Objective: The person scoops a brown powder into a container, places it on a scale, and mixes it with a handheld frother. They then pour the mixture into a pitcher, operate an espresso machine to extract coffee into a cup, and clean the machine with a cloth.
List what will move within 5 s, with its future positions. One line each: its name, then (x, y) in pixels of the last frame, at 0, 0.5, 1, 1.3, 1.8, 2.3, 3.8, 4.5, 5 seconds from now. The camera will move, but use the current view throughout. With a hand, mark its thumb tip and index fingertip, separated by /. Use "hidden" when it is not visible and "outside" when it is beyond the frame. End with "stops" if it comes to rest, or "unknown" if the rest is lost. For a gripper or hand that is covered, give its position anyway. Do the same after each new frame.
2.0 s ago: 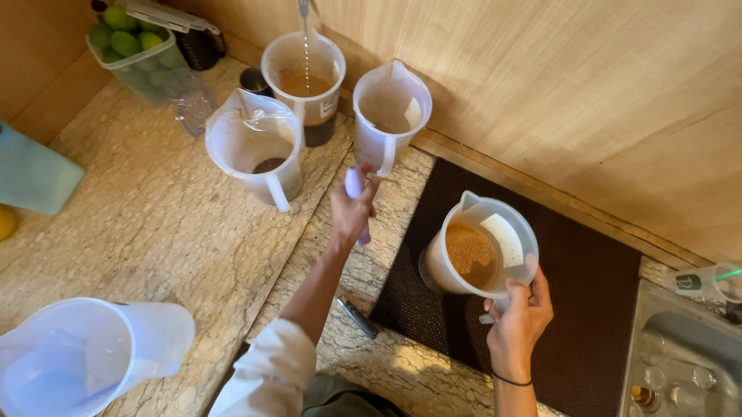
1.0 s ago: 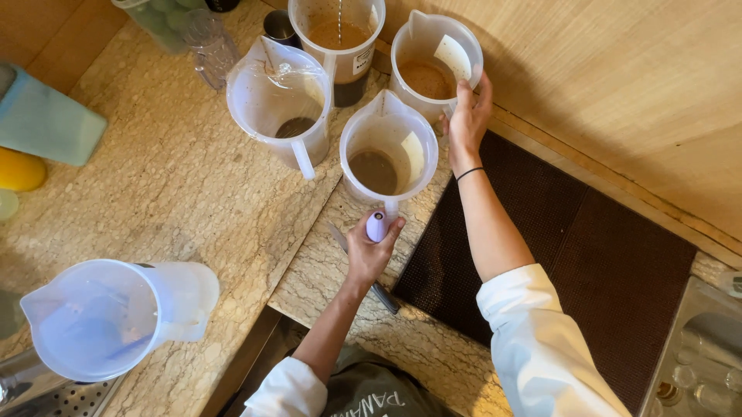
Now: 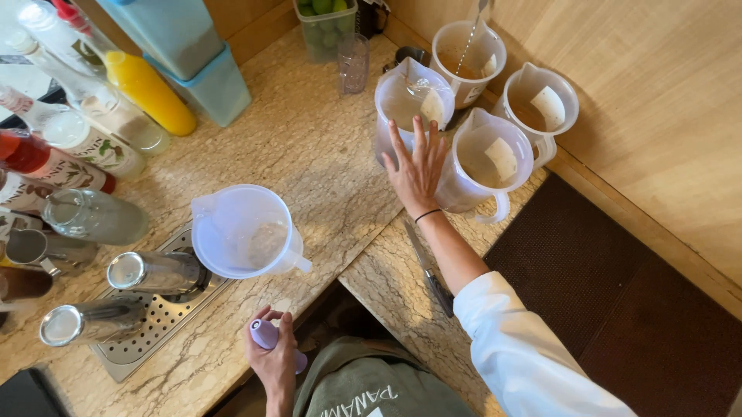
empty translucent pitcher: (246, 232) (246, 232) (272, 240) (303, 187) (342, 94) (352, 80) (349, 112) stops
purple handheld frother: (271, 339) (252, 329) (264, 327) (252, 333) (224, 340) (224, 327) (247, 272) (146, 179) (146, 179)
left hand: (288, 316)/(268, 308) (260, 310)/(240, 297) (280, 307)/(252, 283) (262, 314)/(243, 293) (228, 315)/(216, 303) (230, 310)/(221, 299) (185, 313)/(166, 294) outside outside
right hand: (382, 154)/(393, 123) (350, 197)/(368, 166) (312, 240)/(322, 240) (339, 182)/(349, 197) (340, 109)/(348, 122) (346, 90)/(359, 101) (218, 295)/(213, 266) (150, 186)/(160, 164) outside

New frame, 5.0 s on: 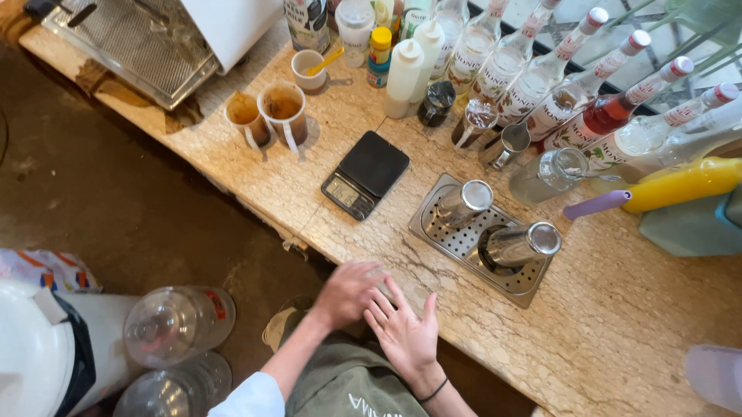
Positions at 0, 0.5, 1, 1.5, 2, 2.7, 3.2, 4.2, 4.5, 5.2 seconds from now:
larger coffee-stained measuring cup: (283, 112) (283, 112) (316, 124) (324, 113) stops
small coffee-stained measuring cup: (247, 118) (247, 118) (247, 118) (247, 118) (259, 94) (268, 80) (255, 81) (263, 83) stops
dark brown wiping rag: (174, 114) (174, 114) (174, 114) (174, 114) (174, 114) (262, 140) (287, 150) (189, 130) stops
left hand: (376, 291)/(388, 274) (202, 316)/(207, 312) (188, 305)/(194, 304) (182, 307)/(191, 302) (154, 141)/(147, 123) (243, 118)/(224, 96) (279, 165)/(287, 145) (205, 139)/(195, 119) (252, 258)/(258, 228) (32, 220)/(108, 196)
right hand: (436, 292)/(385, 278) (263, 135)/(293, 123) (296, 145)/(305, 143) (234, 141)/(265, 130) (252, 116)/(255, 118) (261, 101)/(266, 99) (246, 98)/(252, 97) (271, 207)/(284, 197) (342, 325)/(355, 320) (82, 224)/(102, 193)

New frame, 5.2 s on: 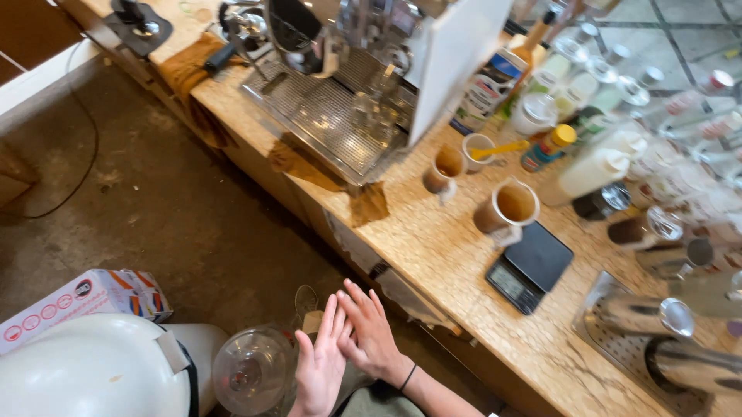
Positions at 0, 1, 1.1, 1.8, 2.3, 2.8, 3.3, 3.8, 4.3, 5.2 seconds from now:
orange-brown towel: (195, 83) (195, 83) (195, 83) (182, 80) (169, 64) (192, 62) stops
black-handled portafilter: (230, 46) (230, 46) (230, 46) outside (170, 32) (120, 57) (201, 73) (248, 43) (255, 67) (260, 73)
left hand: (297, 331)/(336, 294) (152, 94)/(148, 83) (160, 71)/(152, 62) (92, 79)/(119, 86) (103, 27)/(145, 49) (153, 57)/(163, 58) (117, 91)/(129, 90) (203, 43)/(209, 39) outside outside
right hand: (340, 337)/(337, 294) (186, 23)/(201, 21) (189, 27)/(217, 12) outside (143, 35)/(173, 48) (98, 65)/(107, 67) (184, 82)/(187, 86) (261, 33)/(264, 43) (278, 67)/(265, 63) (280, 72)/(293, 86)

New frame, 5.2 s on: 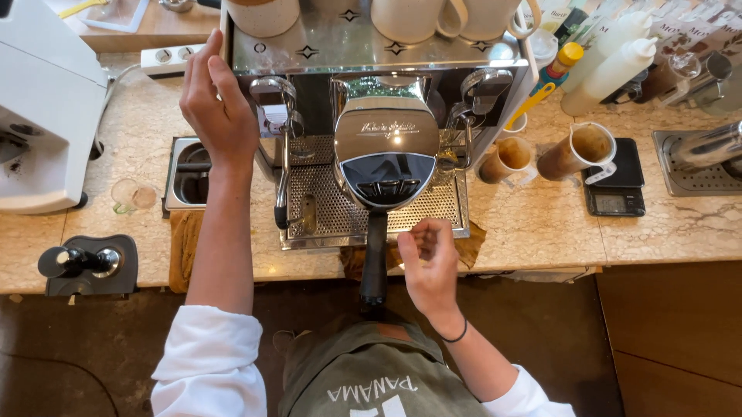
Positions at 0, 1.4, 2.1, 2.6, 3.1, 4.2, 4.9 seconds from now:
black-handled portafilter: (376, 249) (376, 250) (379, 248) (391, 226) (400, 227) (408, 221) (404, 238)
left hand: (214, 62)/(219, 32) (318, 231)/(349, 187) (310, 233)/(333, 189) (309, 232)/(330, 188) (322, 230)/(345, 187) (333, 236)/(354, 192) (344, 240)/(367, 198)
right hand: (402, 234)/(414, 233) (377, 255)/(361, 259) (380, 243)/(363, 247) (384, 238)/(397, 224) (402, 246)/(423, 235) (409, 238)/(432, 228) (399, 236)/(395, 228)

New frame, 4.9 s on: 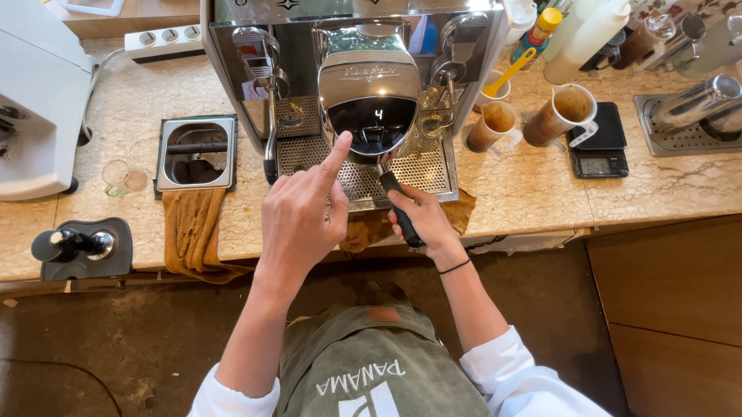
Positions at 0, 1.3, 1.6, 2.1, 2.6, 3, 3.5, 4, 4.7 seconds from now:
left hand: (332, 183)/(352, 135) (317, 188)/(334, 140) (320, 187)/(336, 141) (347, 191)/(382, 147) (352, 190)/(382, 141) (334, 228)/(348, 204) (264, 174)/(244, 148) (265, 89)/(258, 36) (273, 91)/(261, 35)
right hand: (389, 195)/(385, 189) (388, 192)/(369, 200) (379, 197)/(377, 212) (399, 205)/(405, 184) (405, 201)/(412, 179) (397, 211)/(405, 192) (402, 201)/(412, 181) stops

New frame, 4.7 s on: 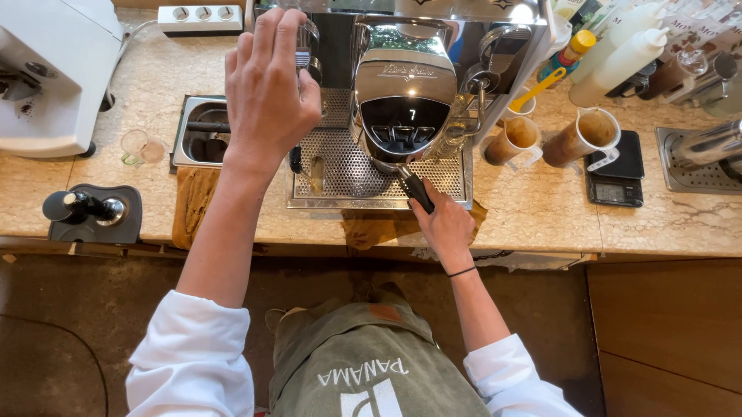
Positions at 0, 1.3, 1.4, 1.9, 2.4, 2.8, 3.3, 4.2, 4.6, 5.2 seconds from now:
left hand: (304, 79)/(302, 21) (301, 78)/(302, 21) (301, 79)/(303, 22) (298, 77)/(302, 22) (297, 76)/(303, 21) (297, 75)/(303, 23) (297, 75)/(302, 22) (296, 77)/(301, 19) (293, 81)/(300, 22) (288, 86)/(295, 18)
right hand: (411, 200)/(427, 180) (412, 199)/(426, 180) (412, 200)/(426, 180) (413, 200)/(426, 180) (413, 200)/(427, 180) (413, 200)/(426, 180) (413, 200)/(427, 180) (413, 199)/(423, 189) (365, 237)/(379, 219) (261, 207)/(262, 206)

